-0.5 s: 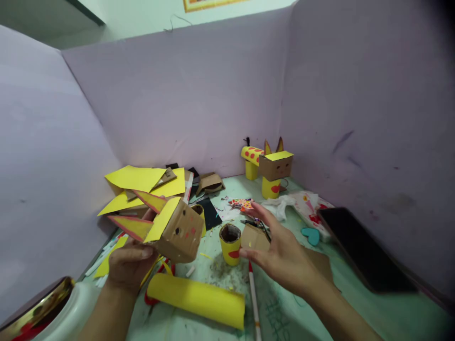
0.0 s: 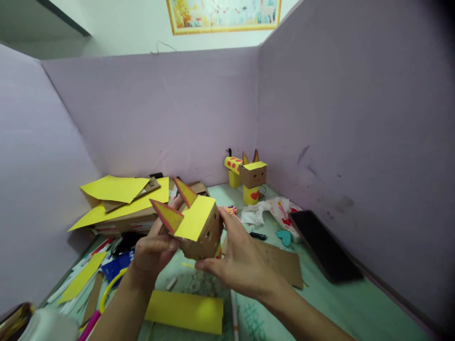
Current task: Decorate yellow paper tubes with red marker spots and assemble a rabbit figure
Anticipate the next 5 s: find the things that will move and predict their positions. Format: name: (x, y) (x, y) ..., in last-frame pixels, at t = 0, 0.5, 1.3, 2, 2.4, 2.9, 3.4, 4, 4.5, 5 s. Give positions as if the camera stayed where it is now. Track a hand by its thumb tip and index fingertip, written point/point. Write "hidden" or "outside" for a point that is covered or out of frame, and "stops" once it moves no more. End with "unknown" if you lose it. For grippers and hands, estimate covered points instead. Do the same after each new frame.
short yellow tube with red heart: (219, 252) (219, 252) (213, 252) (214, 254) (214, 255) (214, 256) (215, 259) (208, 265) (214, 259) (214, 250)
cardboard rabbit head with pointed ears: (199, 228) (196, 212) (181, 215) (199, 227) (200, 229) (201, 231) (205, 230) (207, 231) (207, 229) (205, 224)
left hand: (177, 233)/(182, 196) (203, 225)/(191, 202) (189, 226)/(182, 207) (205, 243)/(199, 222) (207, 246)/(200, 223) (206, 248)/(198, 220) (208, 248)/(200, 220) (209, 249)/(200, 218) (210, 247)/(201, 219) (209, 238)/(205, 223)
right hand: (197, 264)/(209, 207) (204, 236)/(210, 199) (212, 268)/(208, 250) (210, 271)/(209, 255) (210, 271)/(208, 252) (211, 270)/(207, 251) (211, 270)/(208, 257) (216, 259)/(215, 214) (206, 264)/(207, 251) (205, 263)/(206, 248)

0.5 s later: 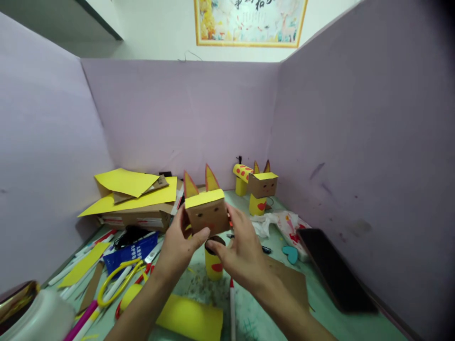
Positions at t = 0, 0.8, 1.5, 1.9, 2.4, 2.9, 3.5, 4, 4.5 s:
short yellow tube with red heart: (215, 260) (217, 257) (217, 259) (217, 260) (217, 262) (217, 265) (212, 269) (217, 265) (218, 255)
cardboard rabbit head with pointed ears: (207, 213) (192, 215) (208, 229) (209, 231) (209, 233) (213, 233) (214, 234) (214, 232) (214, 227)
left hand: (214, 228)/(202, 203) (199, 226)/(193, 207) (213, 246)/(207, 224) (214, 250)/(208, 225) (212, 251)/(206, 222) (214, 252)/(208, 222) (215, 253)/(208, 221) (216, 251)/(209, 221) (216, 242)/(214, 226)
right hand: (212, 239)/(221, 202) (214, 273)/(212, 254) (212, 276)/(212, 259) (212, 277)/(210, 257) (212, 276)/(210, 255) (213, 276)/(211, 261) (221, 265)/(223, 218) (209, 269)/(210, 255) (207, 268)/(210, 253)

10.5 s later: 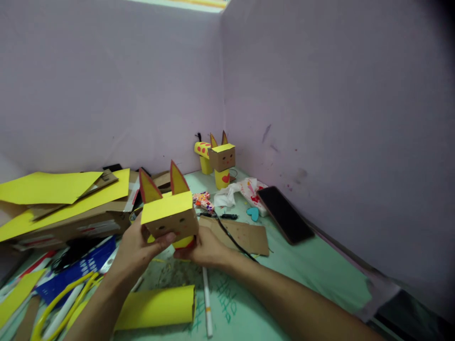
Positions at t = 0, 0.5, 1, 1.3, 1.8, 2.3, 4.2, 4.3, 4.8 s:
short yellow tube with red heart: (185, 244) (184, 248) (184, 247) (188, 237) (177, 235) (193, 230) hidden hidden (179, 243)
cardboard rabbit head with pointed ears: (171, 217) (172, 218) (171, 217) (186, 187) (180, 186) (206, 198) (158, 215) (157, 214) (161, 219)
left hand: (177, 230)/(171, 215) (178, 233)/(170, 212) (179, 232)/(172, 212) (175, 236)/(173, 207) (188, 231)/(182, 217) (195, 251)/(192, 225) (162, 225)/(136, 195) (166, 222)/(147, 202) (155, 222)/(148, 197)
right hand: (175, 258)/(171, 238) (170, 255)/(170, 240) (171, 253)/(170, 237) (179, 234)/(174, 218) (182, 232)/(177, 212) (207, 207)/(202, 192) (143, 253)/(177, 186) (146, 262)/(185, 189) (166, 257)/(167, 231)

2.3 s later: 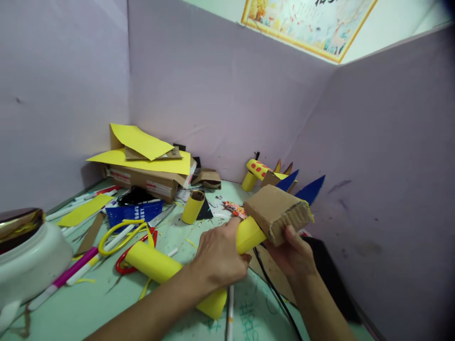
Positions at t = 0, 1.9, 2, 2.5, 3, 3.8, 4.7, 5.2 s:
short yellow tube with red heart: (248, 235) hidden hidden (220, 238) (219, 241) (225, 238) (230, 250) (230, 246)
cardboard rabbit head with pointed ears: (277, 214) (233, 206) (229, 204) (236, 211) (235, 213) (229, 210) (234, 205) (236, 211)
left hand: (247, 255)/(246, 229) (244, 217)/(221, 180) (243, 217)/(222, 189) (239, 212)/(229, 187) (245, 224)/(232, 198) (235, 225)/(226, 196) (242, 212)/(232, 192) (246, 228)/(230, 201)
right hand: (284, 224)/(268, 206) (210, 230)/(250, 190) (209, 239)/(251, 195) (209, 243)/(213, 221) (209, 245)/(212, 223) (213, 244)/(217, 222) (216, 255)/(221, 235) (216, 251)/(218, 233)

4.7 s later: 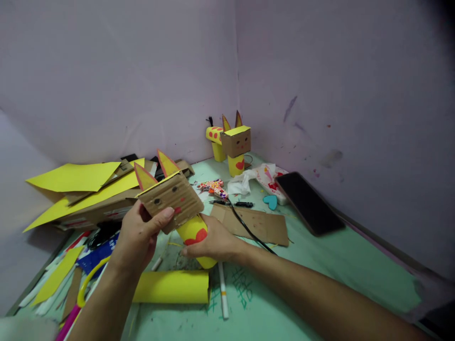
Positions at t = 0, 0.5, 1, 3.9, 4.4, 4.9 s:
short yellow tube with red heart: (197, 240) (201, 233) (202, 239) (189, 247) (186, 247) (199, 240)
cardboard rabbit head with pointed ears: (171, 201) (180, 203) (180, 207) (184, 213) stops
left hand: (176, 206)/(168, 187) (190, 217)/(175, 195) (192, 222)/(174, 193) (165, 275)/(175, 233) (113, 249)/(119, 250) (153, 267)/(155, 266)
right hand: (180, 255)/(185, 230) (186, 248)/(186, 228) (211, 251)/(194, 208) (179, 233)/(187, 195) (183, 237)/(192, 189) (213, 261)/(229, 268)

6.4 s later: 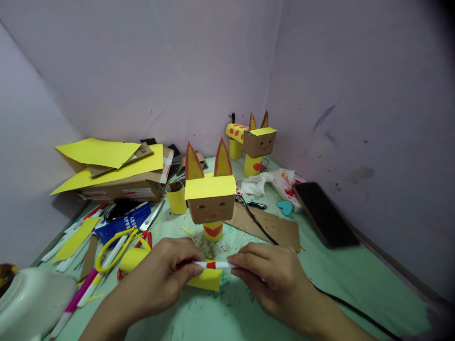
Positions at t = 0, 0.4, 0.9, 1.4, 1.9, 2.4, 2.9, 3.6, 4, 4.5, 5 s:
short yellow tube with red heart: (213, 230) (213, 230) (213, 230) (214, 230) (212, 227) (213, 208) (217, 213) (210, 221) (215, 220) (222, 209) (213, 205)
cardboard rabbit head with pointed ears: (210, 199) (210, 199) (210, 199) (214, 200) (206, 187) (224, 180) (225, 186) (227, 188) (236, 186) (249, 174) (229, 172)
long yellow paper tube: (191, 278) (191, 278) (191, 278) (191, 278) (191, 278) (191, 278) (191, 278) (191, 278) (181, 269) (170, 252) (154, 218)
white marker with red tip: (226, 265) (230, 266) (268, 213) (248, 254) stops
small white marker cap: (200, 265) (212, 265) hidden hidden hidden hidden hidden hidden hidden hidden hidden
left hand: (201, 261)/(202, 275) (214, 261)/(215, 277) (178, 231)/(177, 233) (210, 237)/(214, 212) (216, 232)/(216, 219) (221, 223)/(210, 207) (221, 230)/(213, 212) (213, 226)/(207, 197) (172, 306)/(194, 265) (168, 266)/(185, 242) (161, 223)/(176, 207)
right hand: (236, 268)/(226, 266) (236, 269)/(230, 271) (277, 222)/(269, 211) (209, 226)/(214, 179) (213, 198)/(209, 179) (226, 188)/(223, 169) (218, 196)/(218, 175) (219, 202)/(222, 181) (233, 207)/(230, 178) (248, 193)/(245, 173) (226, 195)/(222, 172)

